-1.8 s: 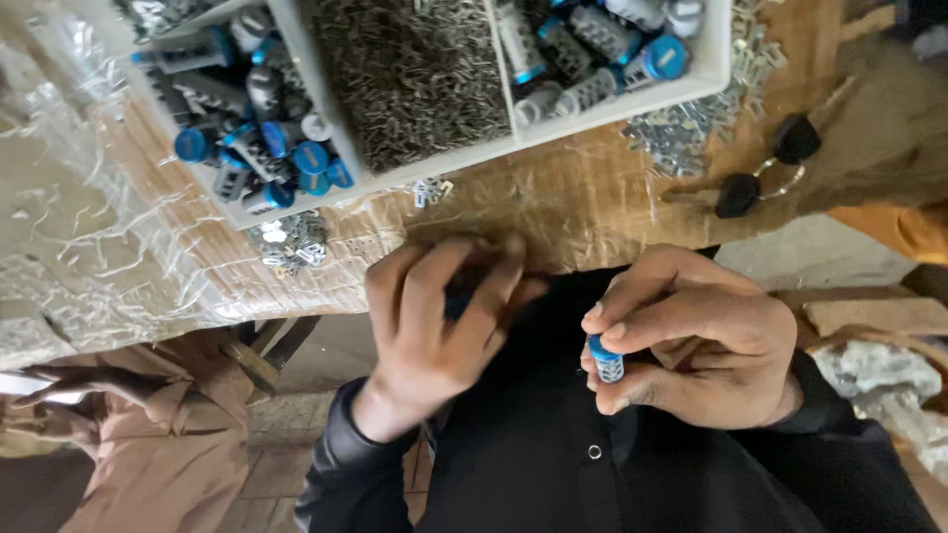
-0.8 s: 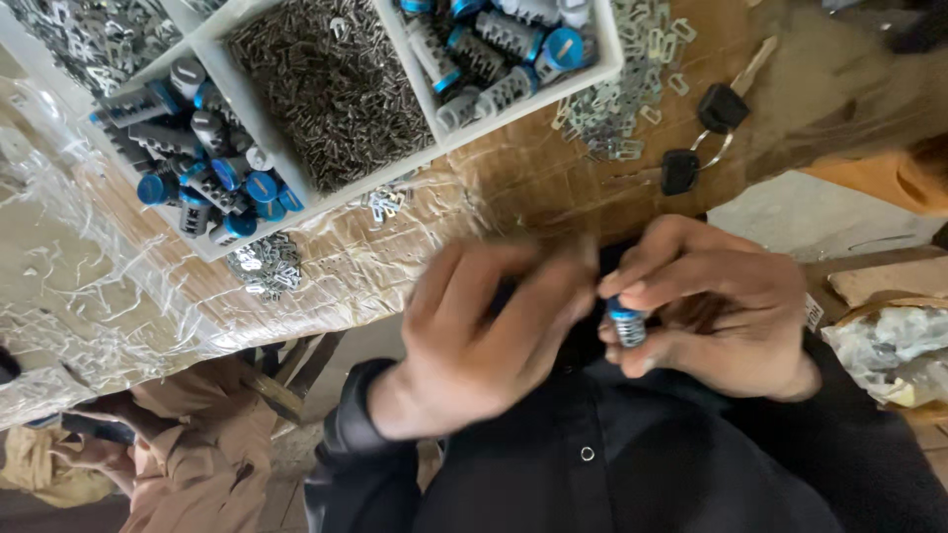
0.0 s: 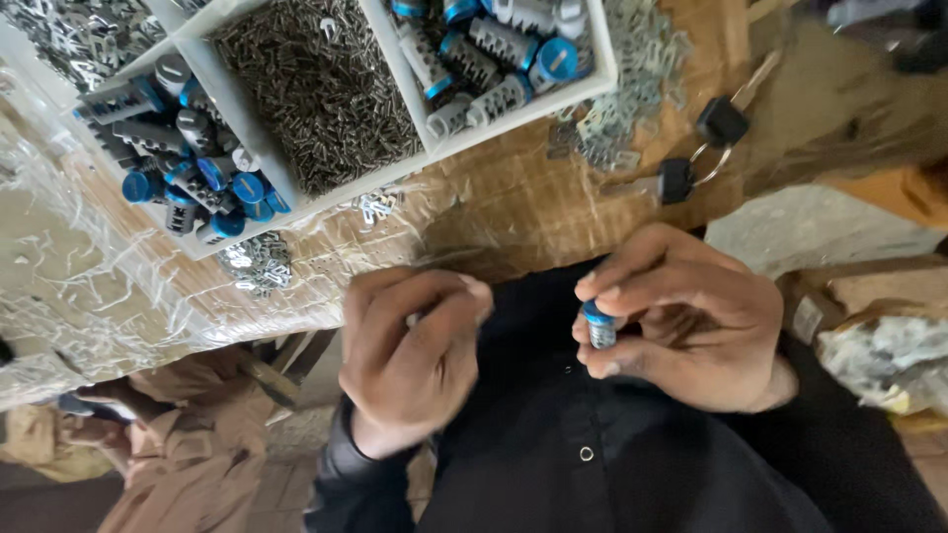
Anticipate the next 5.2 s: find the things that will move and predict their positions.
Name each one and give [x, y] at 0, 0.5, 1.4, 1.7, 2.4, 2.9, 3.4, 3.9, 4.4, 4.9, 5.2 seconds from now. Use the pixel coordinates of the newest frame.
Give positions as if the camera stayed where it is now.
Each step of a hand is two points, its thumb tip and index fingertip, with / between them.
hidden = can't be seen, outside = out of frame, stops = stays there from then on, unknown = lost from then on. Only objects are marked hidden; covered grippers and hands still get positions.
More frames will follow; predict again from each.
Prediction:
grey lock cylinder with blue cap: [600, 324] [555, 317] [576, 321] [533, 318] [494, 358] [511, 329] [656, 316] [551, 318] [521, 363] [347, 277] hidden
pair of black-headed keys on a ring: [701, 154] [701, 154] [701, 154] [701, 154] [701, 154] [701, 154] [701, 154] [498, 386] [502, 434] [390, 354] hidden
left hand: [502, 296]/[504, 297] [548, 353]/[538, 341] [467, 302]/[468, 308] [515, 345]/[505, 339] [420, 304]/[361, 269] [479, 355]/[473, 357] [629, 318]/[623, 256] [479, 367]/[473, 339] [465, 414]/[483, 420] [410, 380]/[417, 365] [308, 43]/[274, 51]
right hand: [607, 356]/[607, 301] [558, 348]/[552, 298] [582, 358]/[588, 298] [540, 348]/[532, 294] [505, 392]/[486, 335] [526, 358]/[514, 299] [678, 341]/[673, 290] [585, 320]/[577, 286] [530, 377]/[545, 338] [531, 316]/[530, 225] outside

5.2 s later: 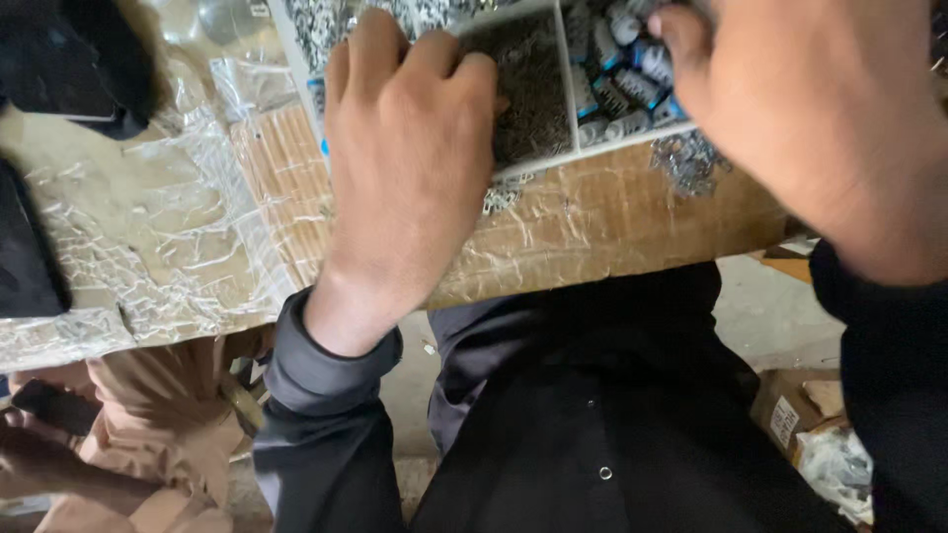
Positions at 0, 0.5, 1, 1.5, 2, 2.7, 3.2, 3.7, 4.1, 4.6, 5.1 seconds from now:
grey lock cylinder with blue cap: hidden [687, 3] [582, 54] [585, 77] [579, 93] [577, 114] [567, 95] [579, 76] [576, 102] [579, 110] [556, 158]
left hand: [492, 77]/[471, 77] [532, 101]/[511, 82] [541, 118]/[523, 89] [543, 110]/[523, 84] [537, 127]/[526, 106] [535, 116]/[510, 93] [575, 67]/[546, 35] [524, 112]/[505, 93] [533, 135]/[505, 103] [526, 137]/[516, 119] [536, 173]/[518, 164]
right hand: [683, 55]/[699, 18] [684, 32]/[695, 2] [609, 102]/[591, 56] [590, 104]/[601, 24] [587, 113]/[600, 41] [580, 138]/[598, 81] [574, 114]/[582, 60] [587, 102]/[592, 21] [589, 131]/[602, 57] [586, 132]/[610, 74] [575, 177]/[572, 137]

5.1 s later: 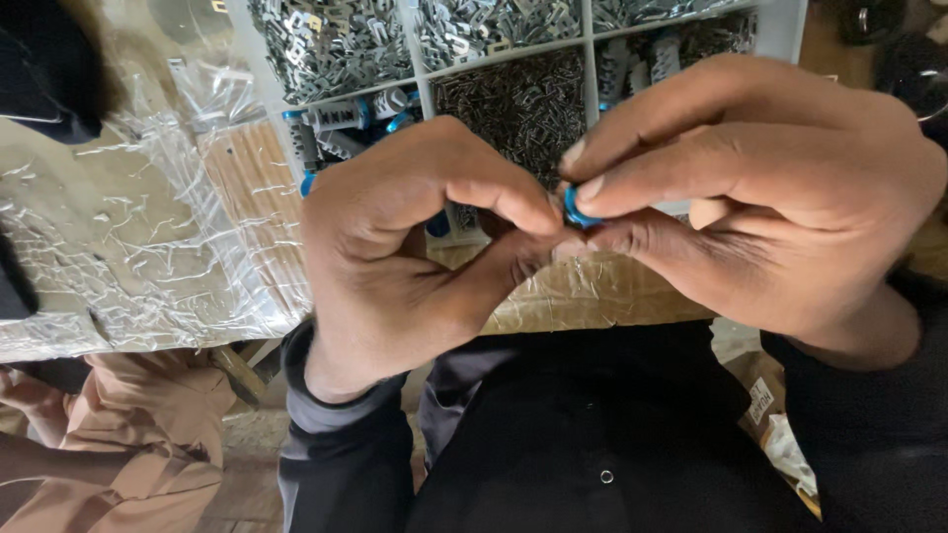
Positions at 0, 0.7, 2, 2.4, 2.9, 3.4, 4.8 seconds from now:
grey lock cylinder with blue cap: [576, 209] [630, 97] [598, 125] [601, 146] [580, 159] [608, 155] [559, 232]
left hand: [553, 234]/[533, 233] [550, 152]/[521, 136] [527, 145]/[522, 129] [559, 171]/[537, 154] [561, 171]/[530, 149] [544, 191]/[512, 167] [572, 249]/[533, 226]
right hand: [596, 230]/[597, 191] [642, 148]/[680, 73] [601, 163]/[622, 82] [603, 175]/[625, 103] [575, 177]/[588, 128] [601, 177]/[637, 120] [587, 238]/[596, 233]

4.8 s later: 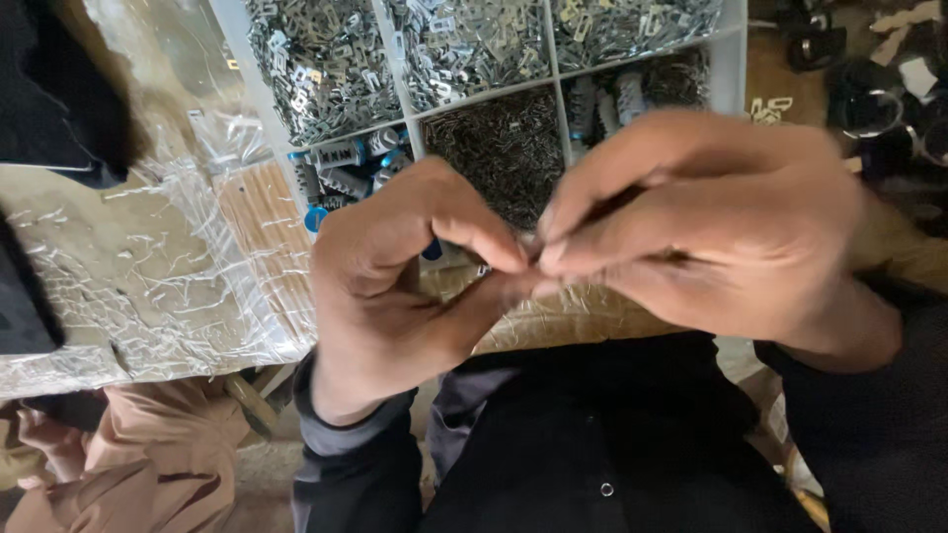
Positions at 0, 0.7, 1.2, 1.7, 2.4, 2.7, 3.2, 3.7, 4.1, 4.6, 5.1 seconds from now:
grey lock cylinder with blue cap: [542, 252] [681, 380] [629, 369] [645, 392] [814, 250] [865, 305] [601, 408] [558, 423] [588, 389] [576, 403] [597, 386]
pair of black-headed keys on a ring: hidden hidden hidden hidden [762, 285] [782, 281] stops
right hand: [569, 256]/[575, 251] [672, 403]/[702, 371] [628, 395]/[648, 365] [636, 418]/[655, 392] [780, 287]/[874, 253] [819, 336]/[901, 252] [606, 435]/[604, 385] [564, 449]/[557, 407] [601, 414]/[598, 366] [588, 429]/[571, 377] [605, 409]/[606, 358]

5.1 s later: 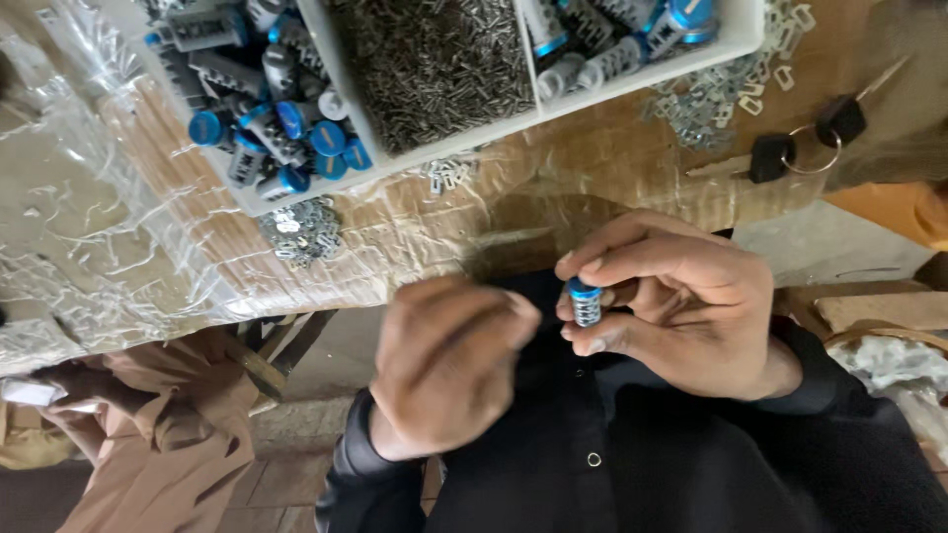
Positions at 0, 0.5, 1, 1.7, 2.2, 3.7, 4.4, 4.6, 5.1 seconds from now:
grey lock cylinder with blue cap: [585, 302] [543, 383] [533, 342] [616, 313] [582, 323] [561, 355] [676, 309] [645, 302] [572, 335]
left hand: [510, 304]/[513, 307] [536, 389]/[526, 335] [432, 305]/[421, 307] [585, 347]/[598, 328] [529, 234]/[477, 165] [577, 368]/[562, 333] [540, 269]/[532, 256] [530, 297]/[519, 301] [556, 360]/[549, 354]
right hand: [596, 328]/[592, 269] [557, 404]/[531, 372] [556, 369]/[531, 315] [637, 336]/[624, 280] [598, 361]/[589, 298] [580, 386]/[568, 344] [676, 336]/[684, 278] [653, 335]/[656, 271] [589, 357]/[584, 304]

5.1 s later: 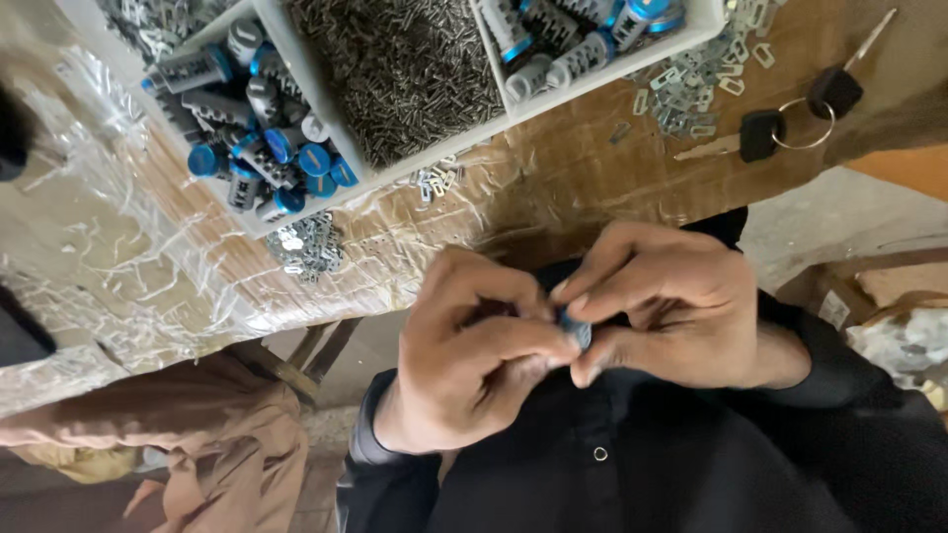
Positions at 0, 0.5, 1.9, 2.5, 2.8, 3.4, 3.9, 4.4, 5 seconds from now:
grey lock cylinder with blue cap: [575, 329] [705, 314] [842, 153] [443, 285] [554, 275] [540, 266] hidden hidden hidden
pair of black-headed keys on a ring: [800, 118] [800, 118] [770, 126] [329, 314] [462, 278] [447, 303] hidden hidden hidden
left hand: [563, 355]/[554, 350] [606, 242]/[616, 185] [703, 173]/[744, 128] [352, 310]/[324, 285] [481, 261]/[452, 248] [504, 274]/[467, 261] [174, 158]/outside [402, 52]/[403, 29] [384, 38]/[355, 17]
right hand: [593, 350]/[583, 298] [703, 342]/[720, 285] [868, 171]/[864, 125] [475, 282]/[451, 261] [579, 278]/[566, 255] [555, 271]/[556, 252] [550, 53]/outside outside outside

